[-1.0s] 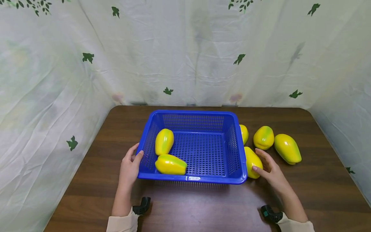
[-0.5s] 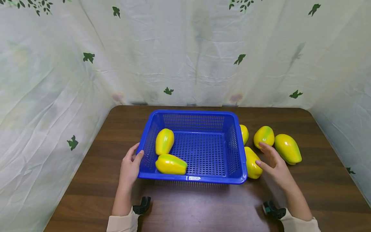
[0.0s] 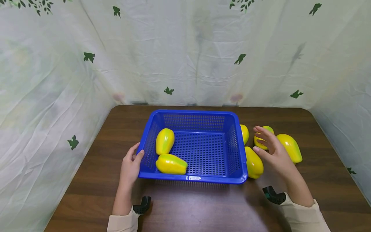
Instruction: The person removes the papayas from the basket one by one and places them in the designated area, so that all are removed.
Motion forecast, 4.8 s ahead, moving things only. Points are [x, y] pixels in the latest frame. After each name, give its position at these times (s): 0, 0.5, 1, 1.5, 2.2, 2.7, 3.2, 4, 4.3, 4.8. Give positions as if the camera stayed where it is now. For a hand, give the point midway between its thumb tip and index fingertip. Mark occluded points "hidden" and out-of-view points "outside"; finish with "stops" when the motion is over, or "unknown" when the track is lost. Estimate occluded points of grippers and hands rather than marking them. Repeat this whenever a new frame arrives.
yellow-green papaya: [171, 164] [171, 164] [171, 164] [171, 164] [171, 164] [170, 165] [171, 165] [172, 149] [174, 142] [182, 130]
right hand: [249, 137] [230, 126] [199, 126] [180, 133] [166, 153] [165, 160] [166, 160] [169, 145] [173, 138] [183, 127]

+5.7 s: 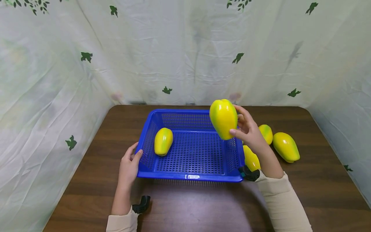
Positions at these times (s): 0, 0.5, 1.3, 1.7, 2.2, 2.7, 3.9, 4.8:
yellow-green papaya: [224, 119] [252, 127] [267, 151] [265, 157] [264, 162] stops
right hand: [226, 118] [254, 127] [269, 151] [267, 157] [265, 162] [265, 161] [259, 135] [211, 115]

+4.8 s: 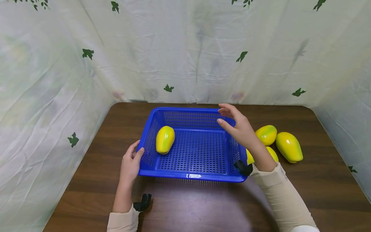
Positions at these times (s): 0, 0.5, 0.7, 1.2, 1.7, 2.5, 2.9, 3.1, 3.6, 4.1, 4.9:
yellow-green papaya: [165, 140] [165, 140] [165, 140] [165, 140] [165, 140] [166, 141] [166, 142] [166, 140] [164, 136] [164, 131] [181, 123]
right hand: [213, 113] [189, 116] [181, 119] [170, 126] [164, 130] [157, 137] [157, 138] [157, 136] [156, 132] [158, 127] [176, 120]

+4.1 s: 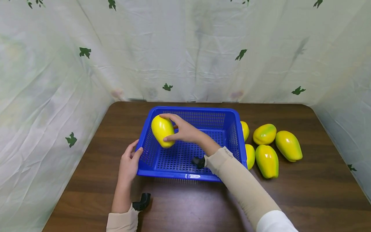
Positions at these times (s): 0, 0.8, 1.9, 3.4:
yellow-green papaya: [163, 131] [180, 123] [218, 121] [287, 155]
right hand: [156, 127] [174, 119] [215, 119] [285, 152]

